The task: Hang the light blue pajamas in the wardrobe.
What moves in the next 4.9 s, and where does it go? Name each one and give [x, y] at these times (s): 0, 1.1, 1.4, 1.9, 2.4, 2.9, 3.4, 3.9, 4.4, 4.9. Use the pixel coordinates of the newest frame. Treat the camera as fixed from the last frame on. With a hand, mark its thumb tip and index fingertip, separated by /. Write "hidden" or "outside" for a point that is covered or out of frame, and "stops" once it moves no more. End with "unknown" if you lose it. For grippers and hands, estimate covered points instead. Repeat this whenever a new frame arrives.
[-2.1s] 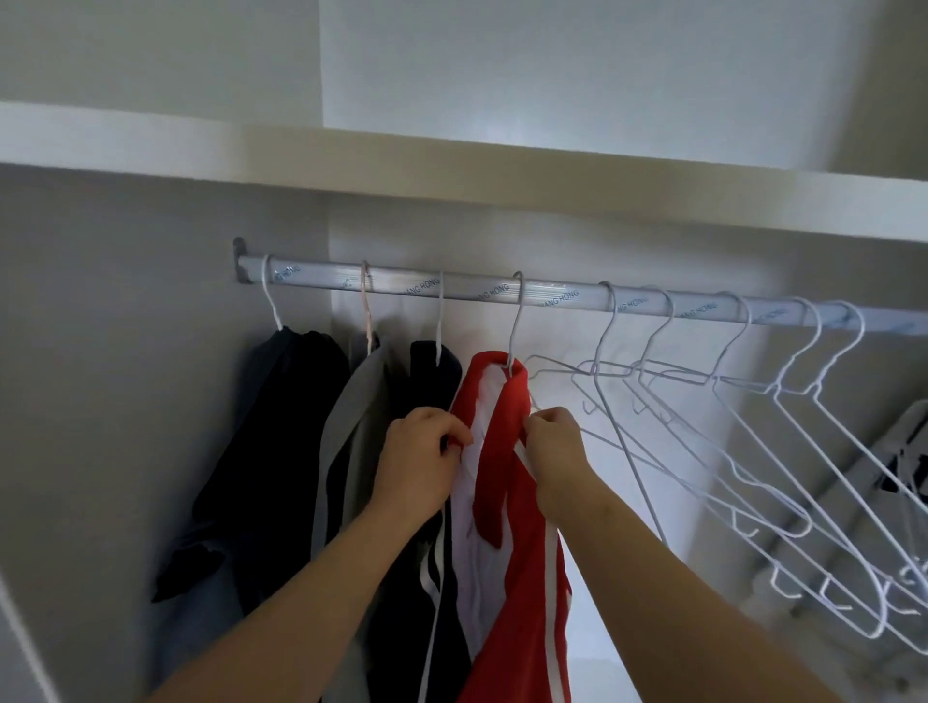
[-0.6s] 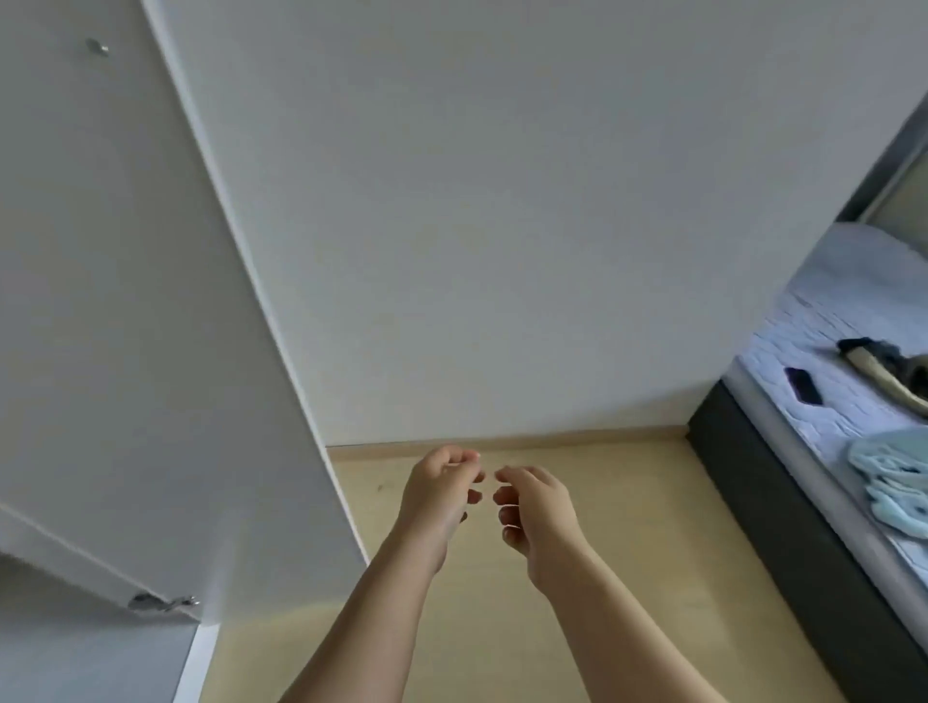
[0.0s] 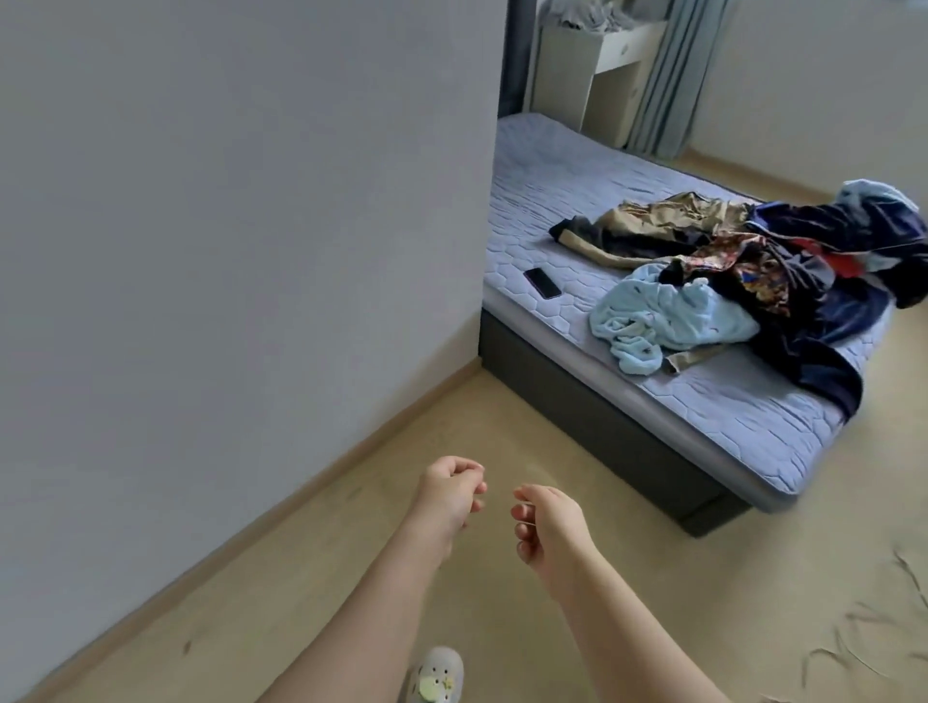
light blue pajama top: [664, 316] [664, 316] [664, 316] [664, 316] [677, 324] [690, 313] [712, 304] [724, 311] [707, 287] [727, 276]
left hand: [476, 469]/[485, 470] [705, 341]/[713, 342] [685, 311]/[691, 313] [649, 316]/[646, 319] [647, 332]/[646, 320] [665, 325]/[670, 321] [713, 284]/[714, 291] [720, 296]/[713, 301] [737, 234]/[747, 237] [752, 245]/[752, 240]
right hand: [515, 502]/[512, 498] [754, 371]/[758, 364] [732, 342]/[731, 335] [704, 340]/[705, 334] [701, 364]/[703, 357] [703, 335]/[699, 341] [728, 312]/[719, 311] [754, 331]/[749, 324] [741, 288]/[737, 283] [773, 222]/[762, 226]

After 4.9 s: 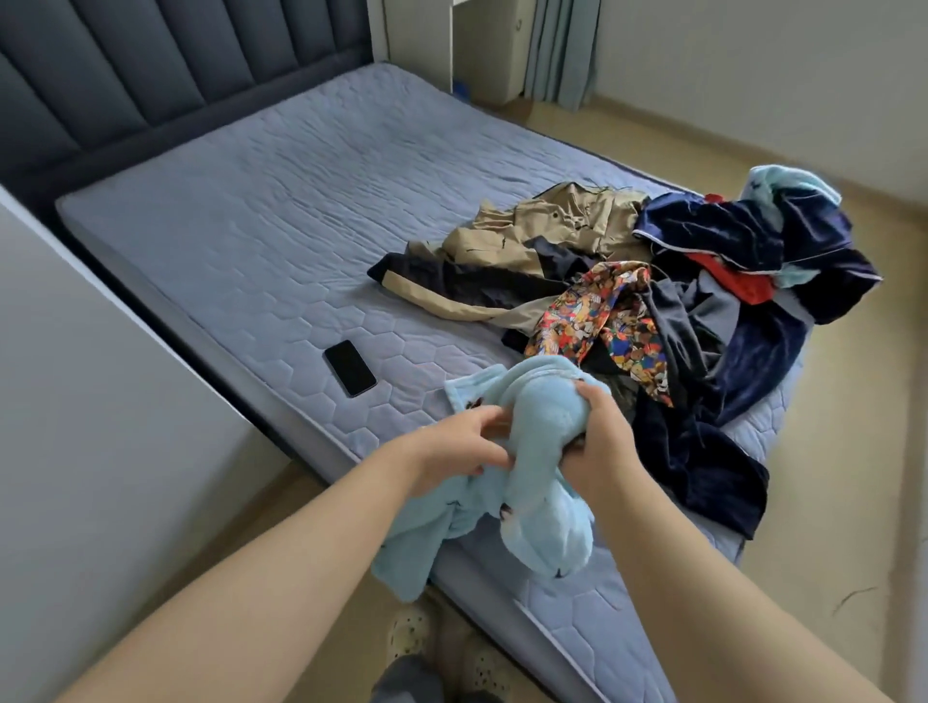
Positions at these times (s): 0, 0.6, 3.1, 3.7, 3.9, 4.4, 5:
light blue pajama top: [510, 464] [489, 427] hidden hidden hidden hidden hidden
left hand: [515, 462]/[531, 423] [442, 290]/[466, 296] unknown
right hand: [566, 384]/[550, 388] [570, 277]/[558, 280] unknown

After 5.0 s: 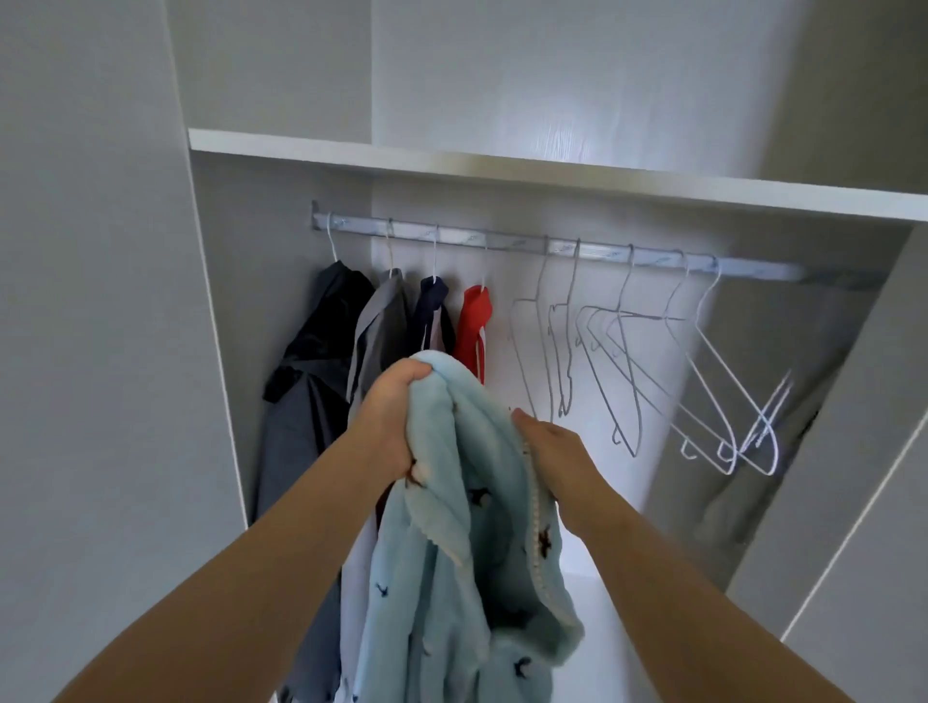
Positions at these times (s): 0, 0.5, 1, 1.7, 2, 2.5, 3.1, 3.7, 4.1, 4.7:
light blue pajama top: [464, 544] [446, 440] [448, 421] [443, 477] [474, 536] [548, 702] [437, 655] [371, 634] [401, 689] [379, 681]
white wire hanger: [539, 348] [539, 348] [533, 342] [533, 399] [569, 432] [675, 612] [612, 588] [558, 564] [499, 559] [547, 543]
left hand: [433, 365]/[453, 386] [428, 324]/[444, 339] [423, 316]/[441, 330] [437, 359]/[450, 376] [470, 384]/[484, 402] [496, 447]/[518, 481] [431, 421]/[434, 444] [407, 370]/[415, 378] [490, 392]/[502, 401] [485, 532]/[476, 444]
right hand: [508, 405]/[503, 432] [520, 364]/[526, 347] [523, 338]/[516, 345] [525, 403]/[538, 417] [569, 447]/[596, 471] [736, 544]/[717, 583] [684, 562]/[738, 602] [590, 526]/[632, 571] [489, 542]/[517, 580] [573, 516]/[590, 580]

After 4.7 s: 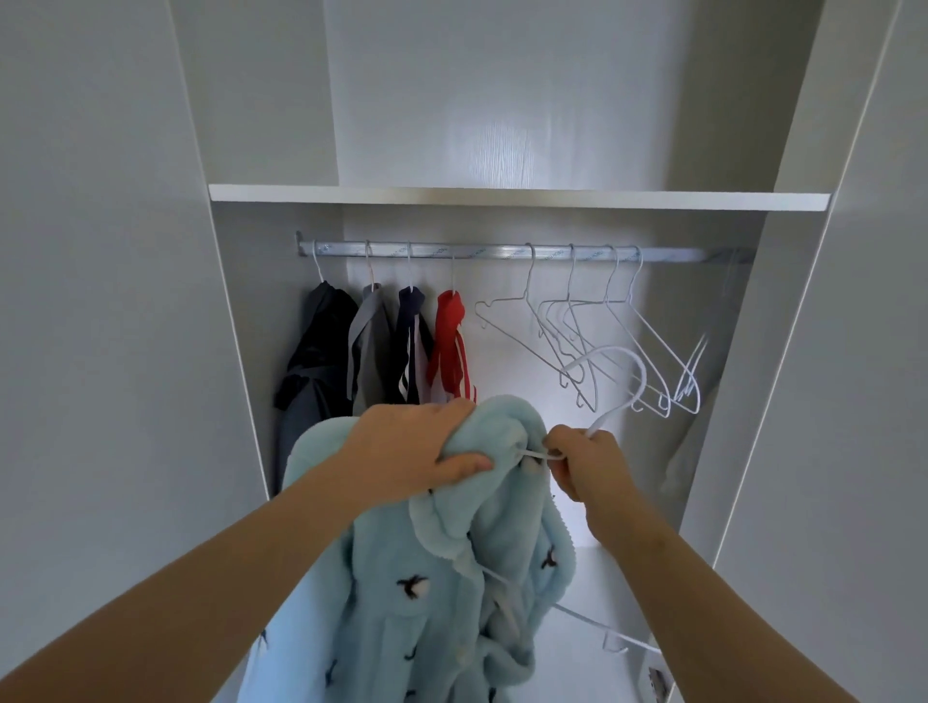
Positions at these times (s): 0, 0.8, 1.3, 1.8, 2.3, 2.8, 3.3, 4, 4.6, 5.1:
light blue pajama top: [428, 565] [422, 523] [422, 510] [409, 506] [381, 509] [397, 526] [403, 552] [392, 561] [389, 567] [399, 595]
white wire hanger: [534, 486] [552, 325] [547, 315] [524, 293] [484, 272] [454, 368] [405, 403] [362, 420] [370, 440] [446, 478]
left hand: [488, 453]/[473, 400] [397, 323]/[401, 326] [404, 316]/[425, 313] [362, 302]/[377, 303] [339, 295]/[359, 299] [328, 358]/[334, 364] [290, 403]/[290, 414] [334, 383]/[320, 382] [328, 395]/[312, 354] [429, 458]/[420, 426]
right hand: [548, 442]/[562, 472] [508, 472]/[529, 467] [488, 526]/[503, 522] [471, 477]/[452, 509] [421, 534]/[436, 477] [521, 470]/[509, 474] [549, 404]/[529, 423] [551, 412]/[513, 463] [524, 445]/[524, 461] [528, 414]/[557, 410]

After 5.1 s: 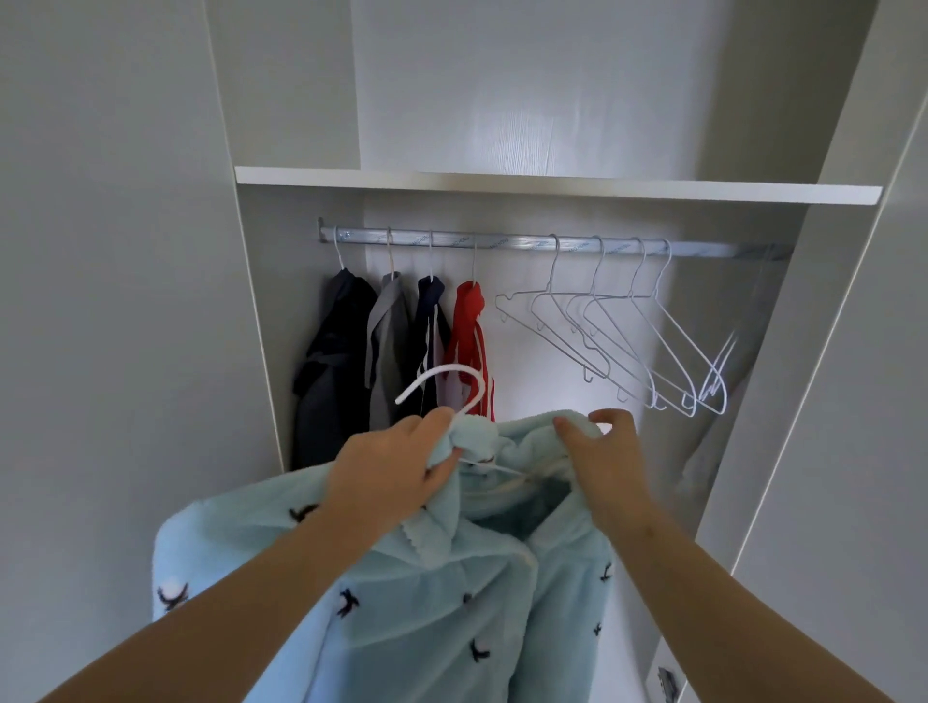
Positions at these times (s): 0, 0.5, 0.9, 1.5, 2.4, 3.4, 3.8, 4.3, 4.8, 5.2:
light blue pajama top: [420, 587] [463, 564] [459, 569] [474, 585] [558, 599] [631, 529] [562, 407] [519, 357] [501, 365] [499, 381]
white wire hanger: [471, 471] [448, 441] [458, 446] [480, 482] [586, 505] [639, 424] [547, 305] [502, 263] [496, 268] [499, 271]
left hand: [454, 450]/[445, 418] [429, 380]/[413, 364] [461, 395]/[440, 379] [451, 426]/[448, 418] [515, 451]/[520, 446] [536, 394]/[538, 376] [490, 334]/[506, 333] [475, 332]/[478, 328] [474, 333]/[480, 326] [479, 341]/[484, 331]
right hand: [554, 410]/[584, 406] [558, 408]/[559, 396] [498, 453]/[521, 468] [551, 470]/[551, 485] [652, 511]/[649, 528] [651, 460]/[659, 475] [562, 342]/[563, 353] [521, 303]/[515, 305] [509, 314]/[505, 318] [510, 330]/[507, 343]

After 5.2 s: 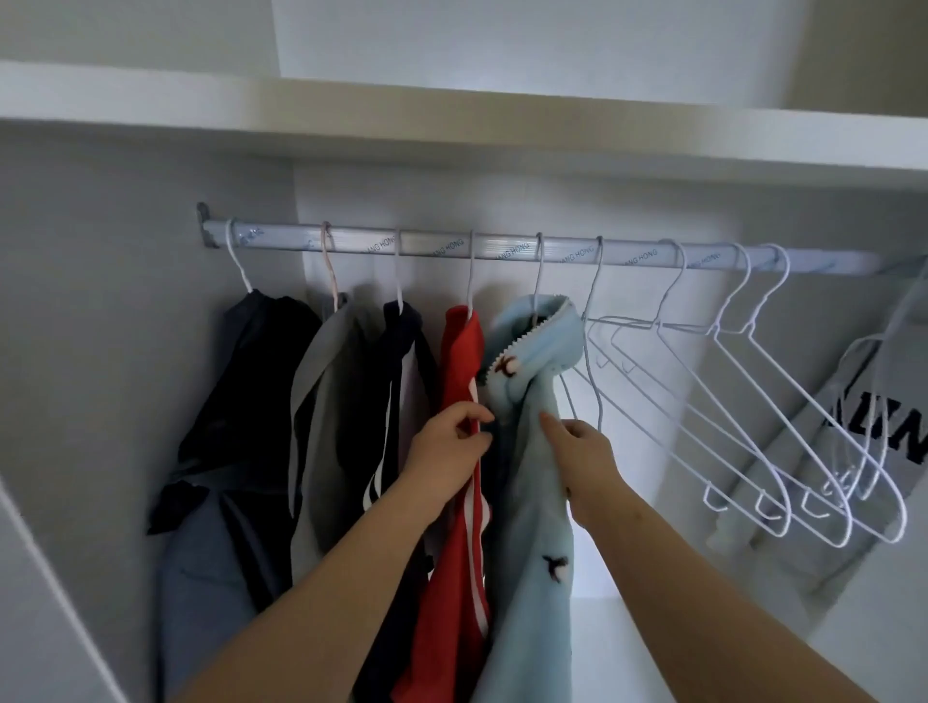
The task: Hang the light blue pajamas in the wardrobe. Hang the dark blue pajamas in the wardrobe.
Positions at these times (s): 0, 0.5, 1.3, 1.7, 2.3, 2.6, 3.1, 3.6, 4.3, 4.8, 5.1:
light blue pajama top: [529, 515] [553, 573] [553, 573] hidden hidden hidden hidden hidden hidden hidden hidden
white wire hanger: [535, 322] [559, 318] hidden hidden hidden hidden hidden hidden hidden hidden hidden
left hand: [487, 431]/[498, 419] [578, 644]/[596, 643] unknown
right hand: [539, 409]/[535, 431] [620, 690]/[617, 690] unknown

